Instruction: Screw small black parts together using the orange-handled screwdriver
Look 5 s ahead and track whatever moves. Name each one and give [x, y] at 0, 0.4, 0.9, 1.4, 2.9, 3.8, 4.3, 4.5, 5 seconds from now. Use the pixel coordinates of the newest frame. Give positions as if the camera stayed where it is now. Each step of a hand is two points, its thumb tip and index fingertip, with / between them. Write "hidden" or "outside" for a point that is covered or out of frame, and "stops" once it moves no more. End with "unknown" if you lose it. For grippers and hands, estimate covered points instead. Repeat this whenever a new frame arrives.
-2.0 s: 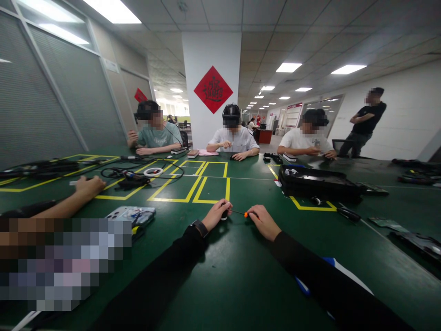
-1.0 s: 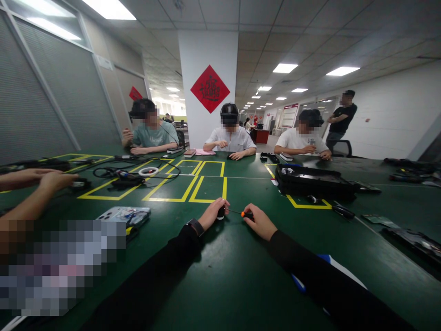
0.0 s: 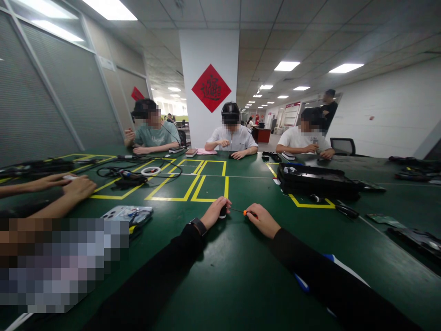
orange-handled screwdriver: [246, 212] [245, 212] [247, 212] hidden [251, 221] stops
black part with white band: [223, 211] [223, 212] [223, 211] [223, 207] [245, 203] [264, 206] [266, 211] stops
left hand: [226, 198]/[231, 204] [227, 199]/[227, 203] [225, 199]/[227, 205] [233, 207]/[227, 206] [234, 213]/[238, 208] [237, 211]/[242, 211] [237, 217]/[238, 215] stops

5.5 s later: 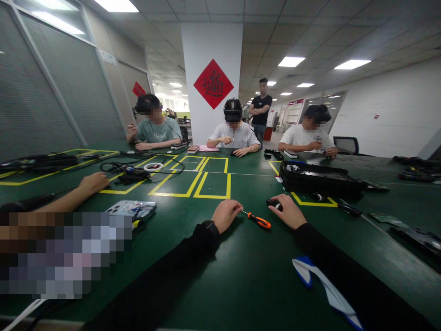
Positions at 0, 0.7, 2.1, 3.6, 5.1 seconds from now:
black part with white band: [274, 204] [341, 212] [337, 207] [340, 210] [285, 211]
left hand: [243, 208]/[243, 210] [241, 210]/[243, 209] [245, 206]/[244, 206] [238, 210]/[235, 206] [239, 209]/[239, 201]
right hand: [272, 206]/[271, 199] [336, 212]/[336, 206] [333, 208]/[331, 202] [349, 214]/[347, 210] [288, 214]/[283, 205]

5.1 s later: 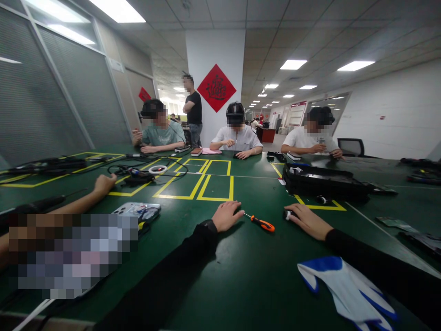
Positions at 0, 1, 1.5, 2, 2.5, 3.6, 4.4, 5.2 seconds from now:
orange-handled screwdriver: [257, 221] [257, 221] [255, 218] [256, 210] [251, 194] [250, 205] [250, 208] [252, 210]
black part with white band: [288, 215] [215, 197] stops
small black part: hidden [212, 202] [213, 203] [217, 203] [236, 200] [228, 200] stops
left hand: [242, 212]/[241, 205] [208, 192]/[207, 197] [212, 200]/[211, 197] [221, 206]/[216, 203] [239, 201]/[234, 200] [235, 203]/[233, 194] [233, 202]/[232, 195] [234, 204]/[235, 195]
right hand: [292, 218]/[285, 209] [223, 192]/[222, 183] [254, 222]/[254, 222] [255, 213]/[254, 216] [249, 198]/[251, 198] [251, 211]/[250, 208] [253, 211]/[250, 211] [254, 216]/[252, 213]

